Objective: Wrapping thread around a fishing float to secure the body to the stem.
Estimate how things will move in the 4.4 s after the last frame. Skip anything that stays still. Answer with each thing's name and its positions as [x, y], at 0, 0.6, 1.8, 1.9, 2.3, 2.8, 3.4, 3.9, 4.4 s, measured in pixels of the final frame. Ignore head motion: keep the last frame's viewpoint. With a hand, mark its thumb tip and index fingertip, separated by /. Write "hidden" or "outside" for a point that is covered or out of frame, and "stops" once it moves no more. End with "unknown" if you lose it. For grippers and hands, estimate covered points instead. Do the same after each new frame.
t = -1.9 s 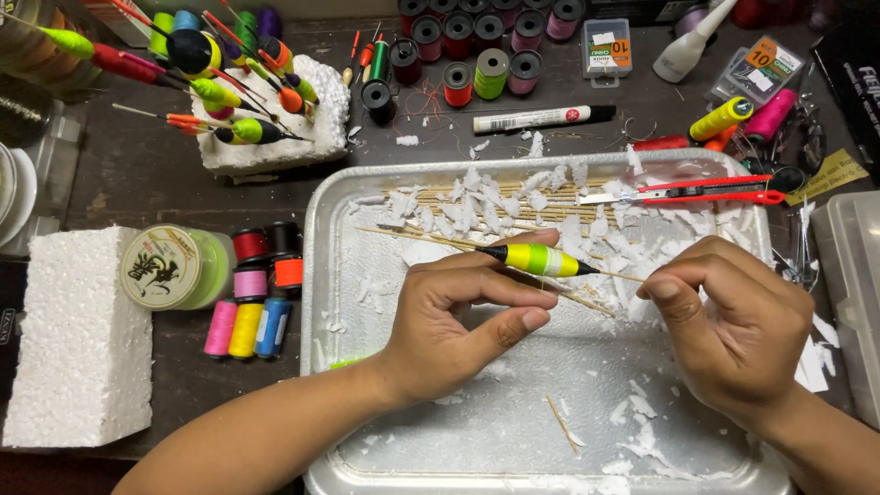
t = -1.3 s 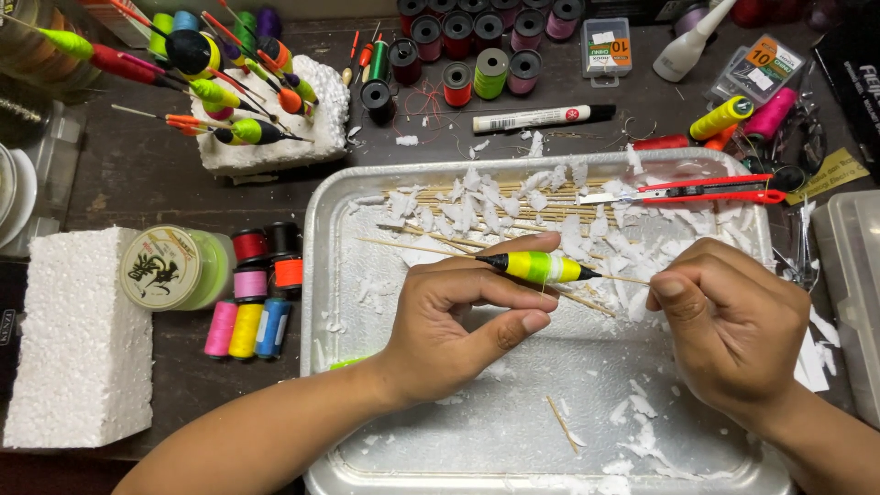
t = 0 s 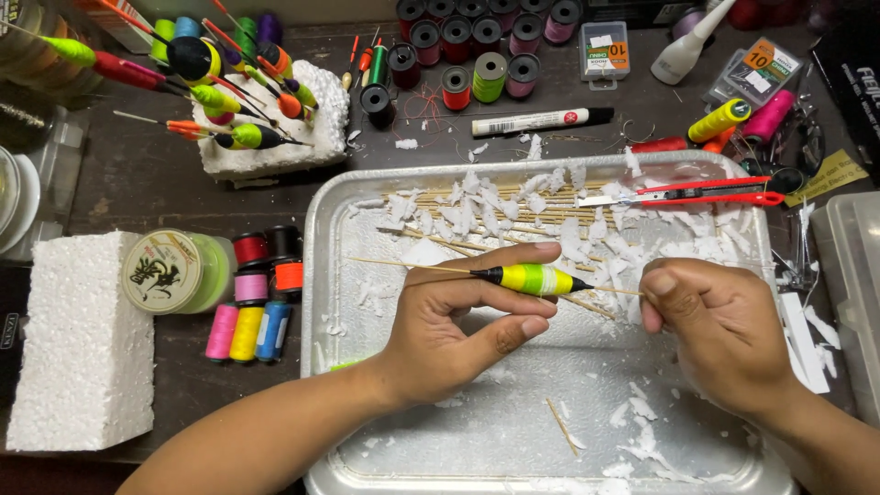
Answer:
lime green thread spool: [344, 366] [344, 366] hidden hidden hidden [385, 422] [391, 429] [383, 437] [385, 435]
left hand: [542, 321]/[548, 310] [538, 315]/[545, 300] [542, 318]/[546, 307] [542, 318]/[546, 307] [543, 319]/[550, 308] [543, 321]/[551, 310] [541, 327]/[548, 315] [543, 323]/[547, 312] [533, 305]/[539, 294]
right hand: [656, 273]/[651, 334] [639, 276]/[650, 272] [643, 276]/[646, 278] [643, 277]/[645, 280] [649, 278]/[640, 285] [659, 278]/[647, 299] [659, 278]/[647, 315] [659, 281]/[648, 322] [627, 275]/[642, 270]

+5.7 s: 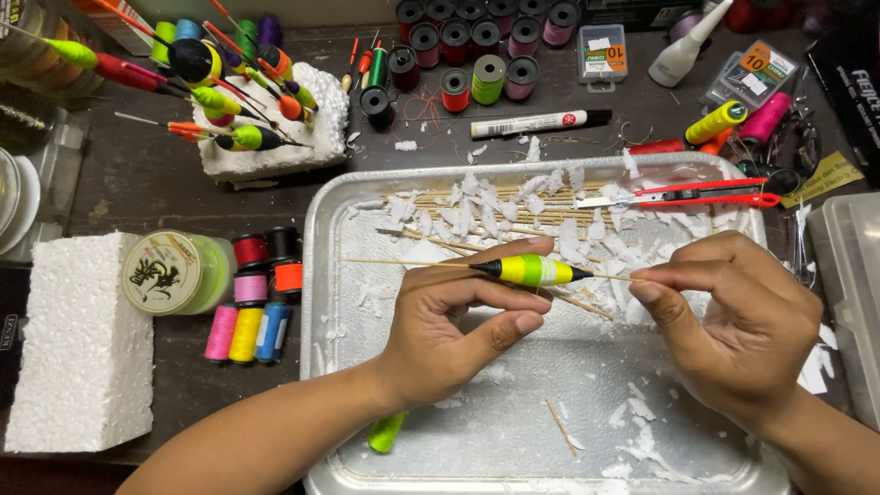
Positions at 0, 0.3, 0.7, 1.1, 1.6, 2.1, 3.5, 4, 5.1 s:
yellow, green and black fishing float on a bamboo stem: [531, 271] [540, 243] [538, 230] [537, 238] [537, 263] [522, 280] [568, 348] [568, 347] [575, 356]
left hand: [539, 316]/[544, 309] [536, 303]/[540, 290] [523, 283]/[538, 278] [506, 270]/[518, 271] [523, 300]/[524, 251] [518, 296]/[532, 267] [564, 355]/[588, 346] [565, 355]/[587, 344] [568, 366]/[588, 356]
right hand: [638, 275]/[646, 274] [644, 268]/[652, 270] [636, 260]/[645, 271] [639, 267]/[644, 271] [642, 282]/[639, 282] [686, 398]/[608, 346] [639, 456]/[598, 352] [627, 443]/[594, 346] [657, 355]/[601, 294]

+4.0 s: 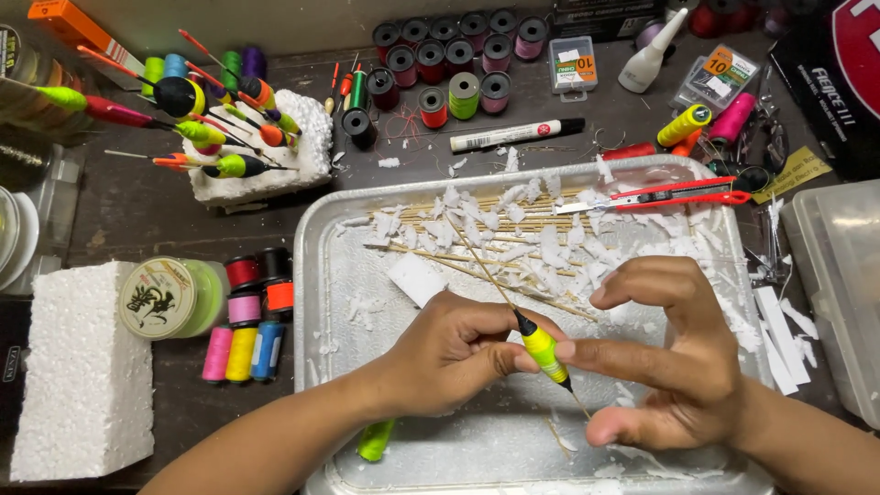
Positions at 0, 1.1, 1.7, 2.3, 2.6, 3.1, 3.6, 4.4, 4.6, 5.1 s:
yellow, green and black fishing float on a bamboo stem: [543, 351] [552, 358] [566, 390] [532, 313] [497, 272] [493, 270] [519, 248] [517, 243] [517, 243] [514, 253]
left hand: [540, 358]/[563, 347] [545, 368]/[566, 358] [559, 397]/[554, 399] [529, 326]/[549, 306] [495, 283]/[509, 261] [490, 284]/[502, 260] [472, 273]/[491, 265] [495, 289]/[515, 294] [499, 290]/[517, 290] [512, 301]/[523, 293]
right hand: [600, 440]/[566, 348] [623, 354]/[573, 297] [568, 354]/[547, 363] [603, 278]/[580, 295] [581, 310]/[573, 288] [568, 313]/[576, 303] [594, 286]/[602, 284] [598, 269]/[608, 267] stops

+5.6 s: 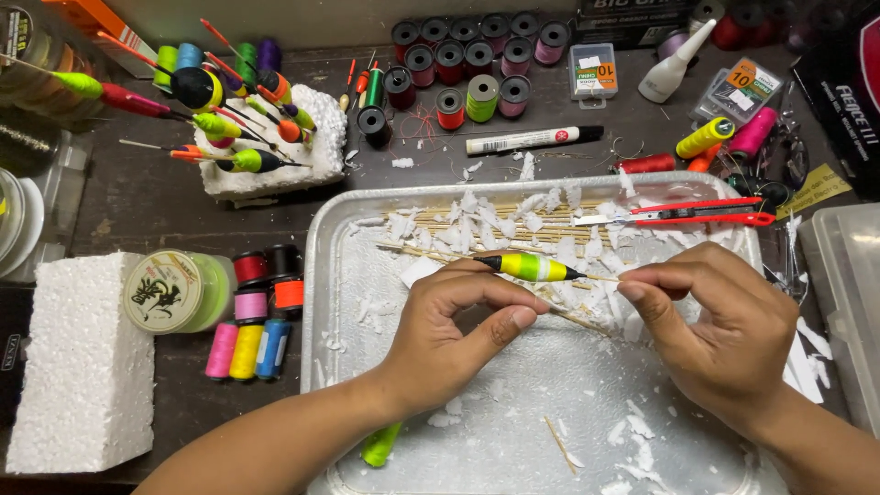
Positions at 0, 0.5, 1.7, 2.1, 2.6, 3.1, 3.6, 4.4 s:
yellow, green and black fishing float on a bamboo stem: [529, 267] [533, 267] [533, 281] [534, 282] [535, 285] [522, 276] [528, 273] [530, 275]
right hand: [629, 278]/[632, 281] [638, 278]/[636, 285] [647, 281]/[640, 294] [642, 282]/[639, 294] [649, 282]/[643, 297] [629, 283]/[629, 274] [638, 280]/[645, 274] [639, 280]/[643, 277]

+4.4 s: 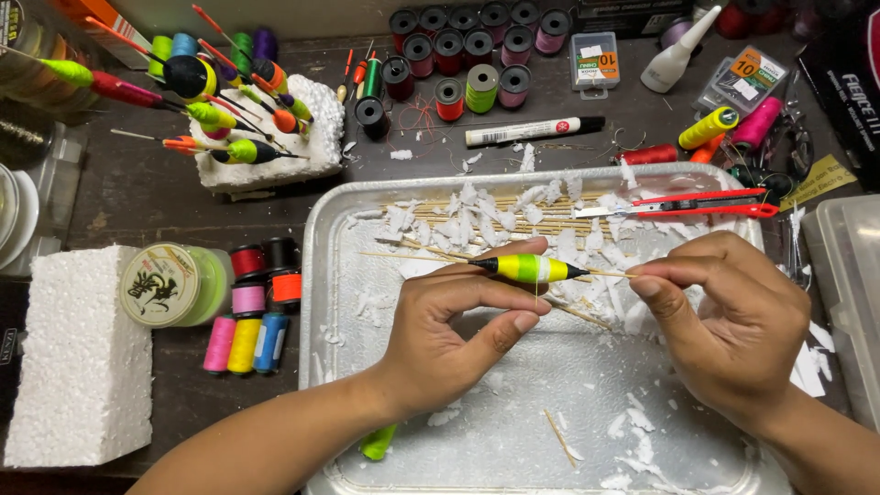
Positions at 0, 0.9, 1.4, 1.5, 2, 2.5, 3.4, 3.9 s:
lime green thread spool: [377, 443] [367, 442] [362, 441] [362, 441] [362, 441] [363, 414] [365, 369] [366, 368]
right hand: [640, 273]/[644, 270] [643, 274]/[643, 277] [641, 276]/[641, 287] [640, 277]/[637, 286] [640, 279]/[638, 293] [646, 280]/[635, 304] [640, 277]/[633, 308] [646, 277]/[639, 317]

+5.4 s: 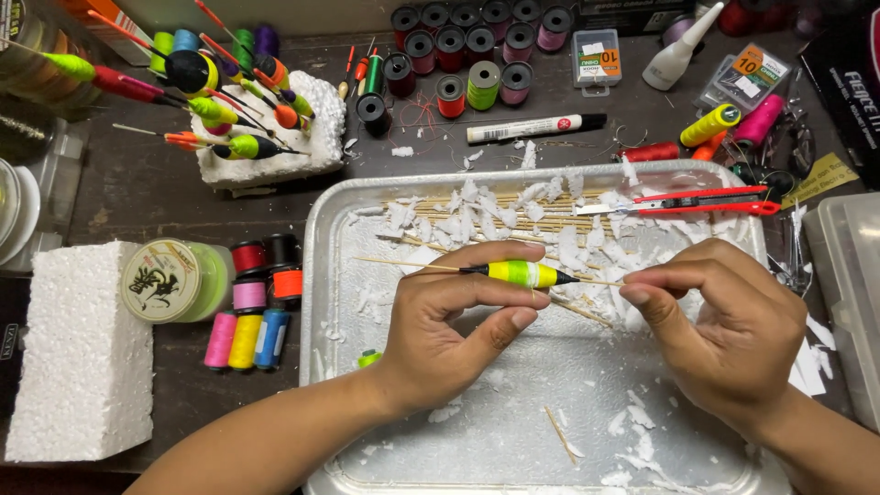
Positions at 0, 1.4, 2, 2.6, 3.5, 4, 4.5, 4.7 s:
yellow, green and black fishing float on a bamboo stem: [520, 274] [532, 272] [529, 278] [518, 269] [521, 267] [519, 265] [524, 247] [523, 252]
left hand: [534, 309]/[544, 301] [540, 317]/[549, 309] [540, 316]/[548, 305] [530, 301]/[539, 293] [534, 309]/[542, 305] [533, 311]/[541, 306] [527, 294]/[536, 285] [524, 292]/[533, 283]
right hand: [630, 278]/[638, 280] [651, 285]/[642, 318] [648, 284]/[641, 325] [626, 288]/[629, 261] [628, 280]/[638, 273] [629, 278]/[637, 274] [636, 268]/[637, 265] [637, 266]/[639, 266]

